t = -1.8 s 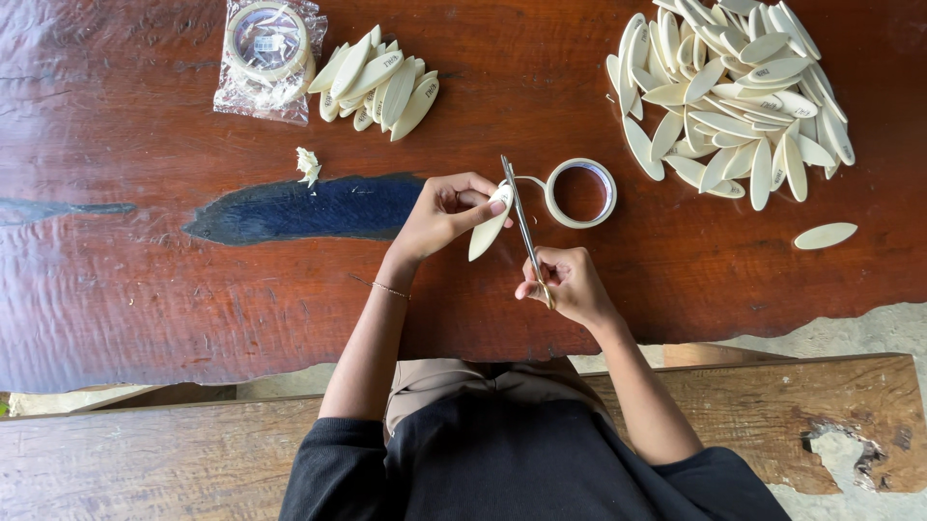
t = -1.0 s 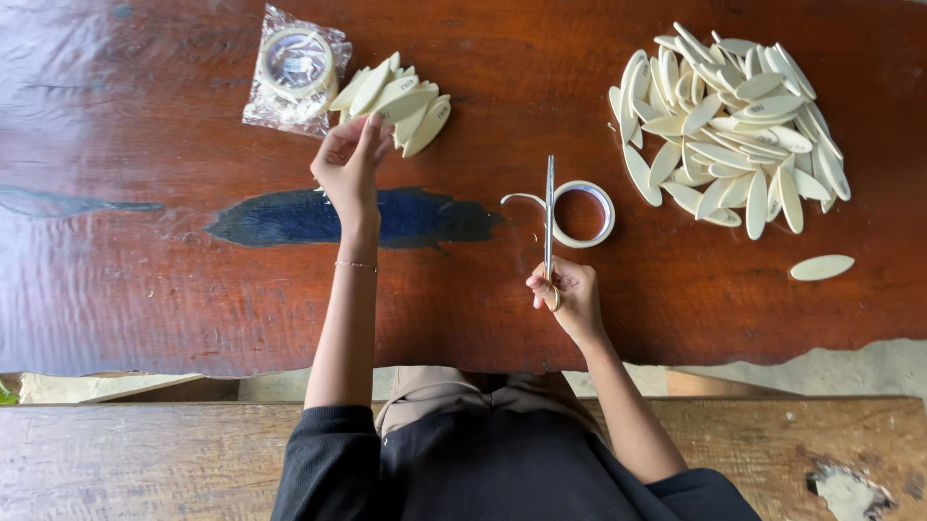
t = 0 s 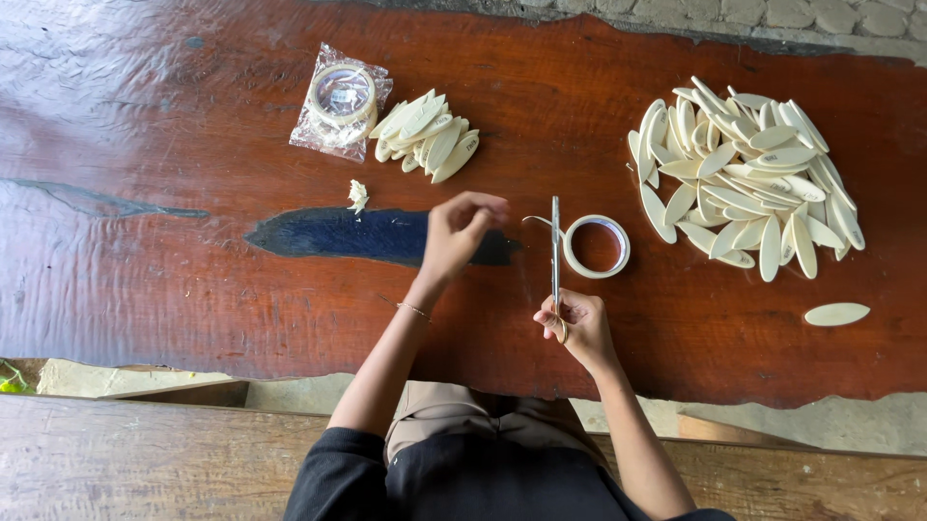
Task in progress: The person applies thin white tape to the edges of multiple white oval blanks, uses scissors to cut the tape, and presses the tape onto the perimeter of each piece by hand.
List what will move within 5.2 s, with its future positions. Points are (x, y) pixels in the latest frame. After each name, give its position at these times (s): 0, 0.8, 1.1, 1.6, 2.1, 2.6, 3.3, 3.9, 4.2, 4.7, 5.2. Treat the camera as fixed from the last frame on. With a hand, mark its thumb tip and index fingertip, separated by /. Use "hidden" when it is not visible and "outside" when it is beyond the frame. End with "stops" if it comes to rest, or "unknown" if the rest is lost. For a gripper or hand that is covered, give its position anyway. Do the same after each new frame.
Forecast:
steel scissors with gold handles: (556, 266) (555, 295) (549, 303) (567, 293) (587, 285) stops
white oval blank: (420, 117) (420, 117) (420, 117) (420, 117) (420, 117) (420, 117) (423, 108) (435, 133) (437, 155) (449, 169) (452, 174)
small scrap of white tape: hidden (523, 244) (512, 252) (530, 261) (364, 195) (358, 191) hidden hidden hidden hidden hidden
left hand: (492, 214)/(510, 202) (528, 251)/(546, 239) (520, 252)/(528, 246) (526, 259)/(532, 255) (358, 189)/(364, 184) (354, 195)/(341, 194) (415, 115)/(409, 99) (440, 139)/(432, 124) (434, 155)/(441, 154) (453, 166)/(452, 144) (462, 179)/(475, 165)
right hand: (532, 311)/(542, 323) (625, 337)/(562, 371) (624, 335)/(566, 378) (628, 351)/(559, 372) (610, 332)/(566, 350) (600, 331)/(566, 353) (588, 330)/(569, 350) stops

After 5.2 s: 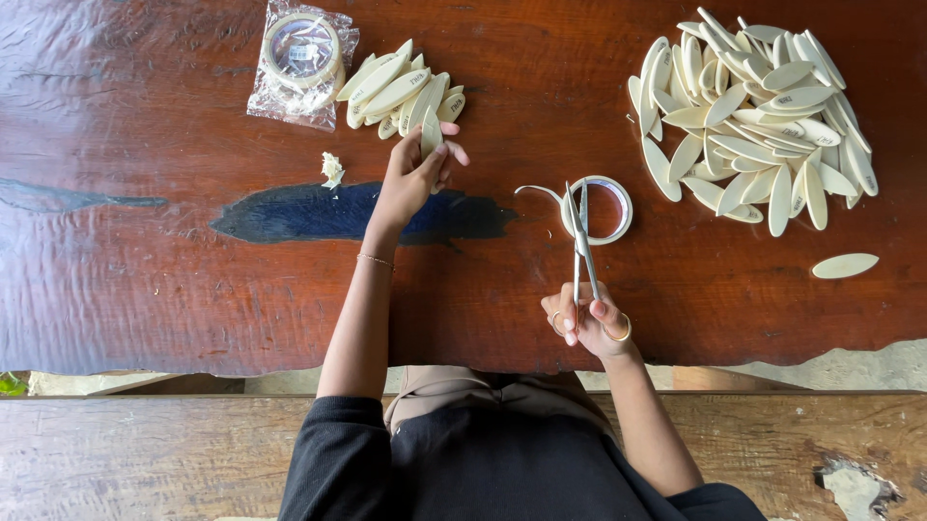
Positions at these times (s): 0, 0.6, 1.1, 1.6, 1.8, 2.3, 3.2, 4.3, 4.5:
steel scissors with gold handles: (584, 253) (583, 252) (584, 252) (608, 232) (586, 194) (585, 194) (618, 246) (676, 266) (725, 330)
white oval blank: (432, 142) (435, 161) (440, 160) (473, 176) (491, 190) (506, 203) (499, 237) (527, 242) (540, 276)
left hand: (444, 146)/(456, 129) (411, 121)/(461, 154) (430, 136)/(467, 147) (456, 150)/(488, 154) (472, 165)/(503, 168) (489, 178)/(522, 184) (476, 216)/(492, 220) (533, 253)/(526, 234) (549, 283)/(541, 261)
right hand: (592, 304)/(568, 327) (594, 304)/(570, 326) (595, 306)/(571, 326) (522, 257)/(553, 262) (511, 235)/(537, 235) (515, 221)/(538, 231) (522, 277)/(562, 282) (568, 258)/(608, 278) (583, 310)/(633, 327)

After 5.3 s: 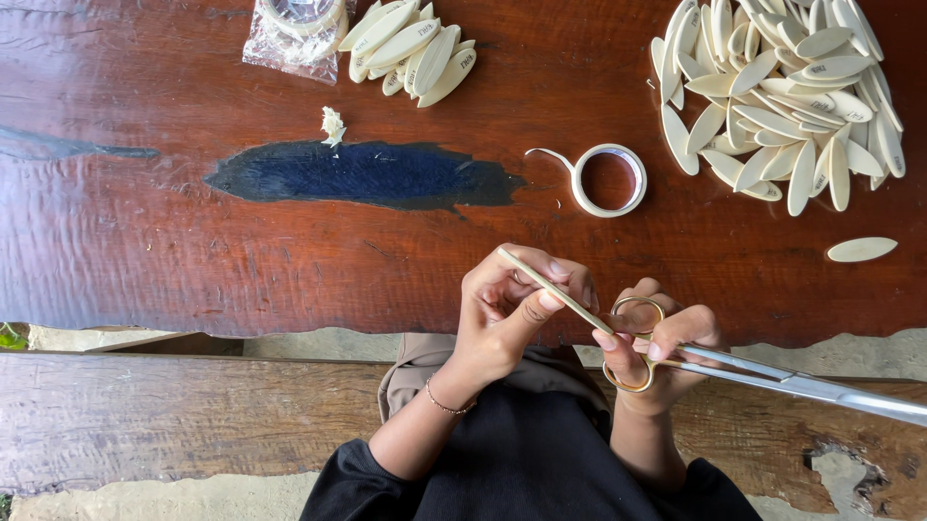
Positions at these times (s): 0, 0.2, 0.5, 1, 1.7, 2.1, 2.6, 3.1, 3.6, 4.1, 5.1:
steel scissors with gold handles: (753, 373) (754, 372) (731, 300) (707, 272) (590, 236) (555, 240) (573, 232) (560, 245) stops
white oval blank: (556, 291) (562, 289) (577, 288) (553, 254) (396, 36) (404, 34) stops
white oval blank: (801, 178) (801, 178) (801, 178) (801, 178) (801, 178) (801, 178) (801, 178) (801, 178) (808, 178) (704, 141) (498, 142)
left hand: (572, 288)/(571, 266) (575, 296)/(571, 263) (540, 280)/(541, 251) (524, 236)/(513, 223) (376, 55)/(359, 50) (508, 158)/(503, 139) (526, 163)/(522, 150) (521, 157)/(523, 148) (520, 153)/(526, 147) (523, 143)/(531, 143) (485, 113)/(511, 103)
right hand: (603, 335)/(654, 351) (605, 329)/(658, 345) (614, 319)/(662, 322) (592, 273)/(635, 289) (552, 289)/(574, 278) (580, 294)/(587, 271) (608, 278)/(608, 249) (616, 261)/(616, 247) (783, 212)/(810, 197) (705, 184)/(714, 170) (544, 155)/(546, 153)

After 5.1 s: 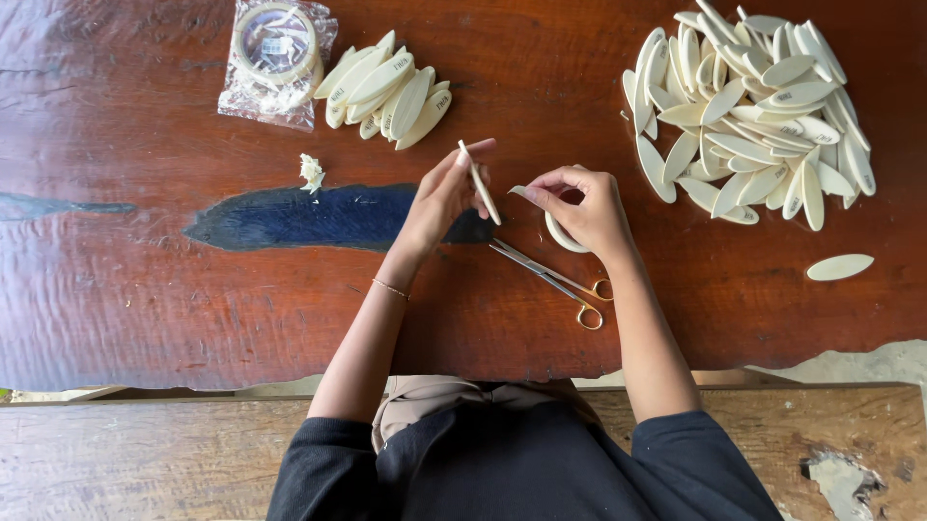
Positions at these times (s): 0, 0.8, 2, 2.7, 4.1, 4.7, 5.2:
roll of thin white tape: (577, 220) (555, 233) (550, 232) (547, 230) (547, 240) (526, 221) (549, 213)
white oval blank: (479, 182) (512, 184) (509, 176) (503, 185) (508, 180) (486, 172) (485, 179)
left hand: (465, 154)/(492, 142) (503, 183)/(517, 158) (500, 183)/(517, 163) (489, 176)/(505, 163) (493, 178)/(503, 164) (460, 163)/(456, 138) (468, 163)/(475, 153)
right hand: (526, 192)/(528, 190) (512, 183)/(513, 179) (504, 180)/(512, 176) (497, 197)/(502, 183) (506, 192)/(518, 177) (496, 249)/(510, 203) (517, 221)/(492, 194)

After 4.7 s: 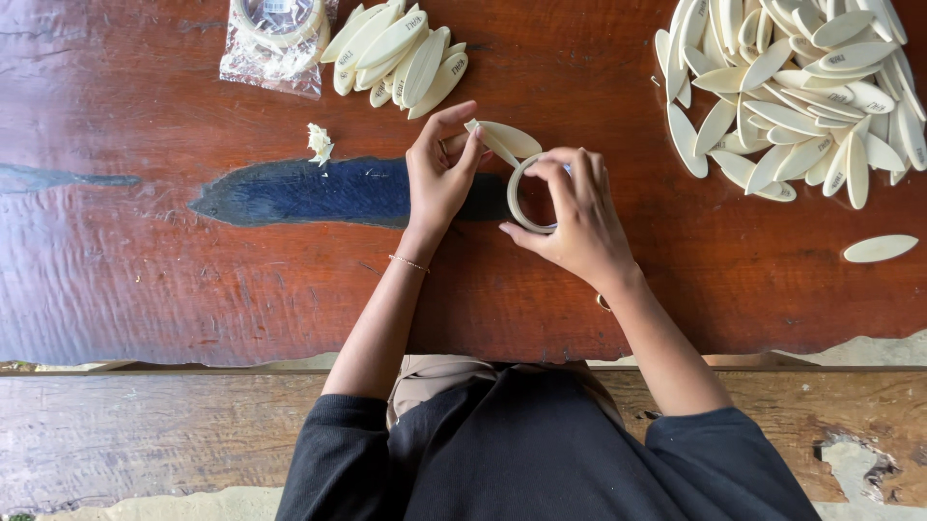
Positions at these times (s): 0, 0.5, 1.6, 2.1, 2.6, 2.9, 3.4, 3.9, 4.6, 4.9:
roll of thin white tape: (545, 194) (568, 187) (572, 197) (571, 199) (572, 196) (567, 191) (581, 190) (583, 188) (575, 188) (565, 188)
left hand: (476, 131)/(472, 104) (484, 131)/(492, 120) (490, 139)/(498, 129) (491, 140)/(499, 128) (495, 142)/(507, 128) (497, 143)/(502, 132) (494, 142)/(500, 131) (494, 143)/(501, 132) (509, 152)/(503, 143) (500, 141)/(493, 140)
right hand: (513, 224)/(530, 175) (537, 194)/(511, 165) (540, 207)/(508, 169) (538, 207)/(507, 172) (536, 205)/(509, 173) (542, 201)/(511, 164) (554, 201)/(517, 173) (547, 207)/(514, 171) (554, 196)/(520, 168) (542, 193)/(508, 169)

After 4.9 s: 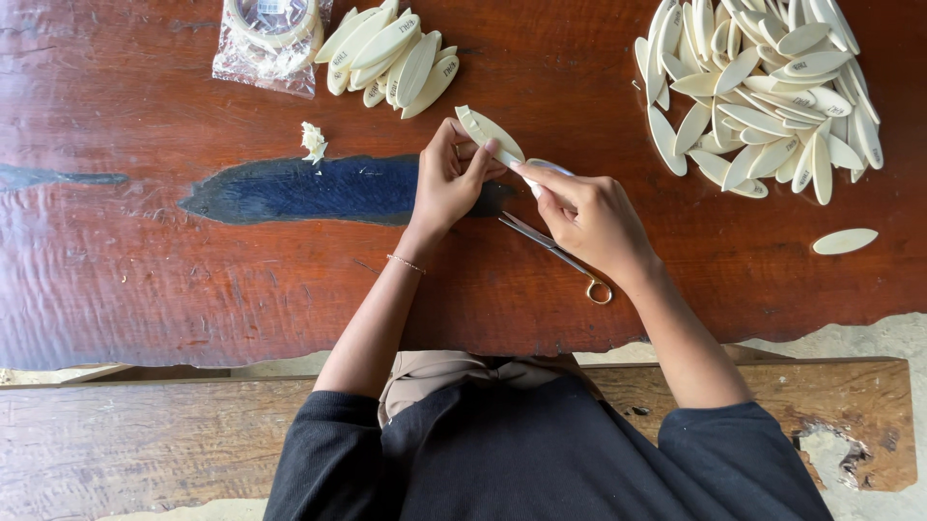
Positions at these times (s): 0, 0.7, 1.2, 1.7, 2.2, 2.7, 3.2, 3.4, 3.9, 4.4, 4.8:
roll of thin white tape: (558, 182) (570, 185) (566, 188) (562, 185) (562, 188) (565, 189) (564, 187) (559, 181) (558, 188) (566, 198) (567, 199)
white oval blank: (492, 137) (495, 142) (496, 138) (492, 141) (492, 142) (496, 145) (500, 146) (501, 151) (503, 156) (505, 170) (507, 175)
left hand: (493, 141)/(486, 140) (494, 144)/(488, 139) (507, 154)/(502, 148) (502, 152)/(499, 147) (503, 153)/(501, 147) (506, 157)/(501, 154) (521, 179)/(515, 158) (525, 181)/(517, 160) (517, 164)/(516, 171) (498, 148)/(502, 157) (493, 142)/(503, 157)
right hand: (536, 188)/(504, 165) (540, 202)/(508, 171) (544, 198)/(506, 167) (532, 196)/(509, 183) (535, 200)/(513, 186) (541, 205)/(511, 185) (549, 200)/(521, 185) (534, 207)/(541, 176) (521, 188)/(523, 183) (531, 197)/(531, 191) (537, 201)/(535, 195)

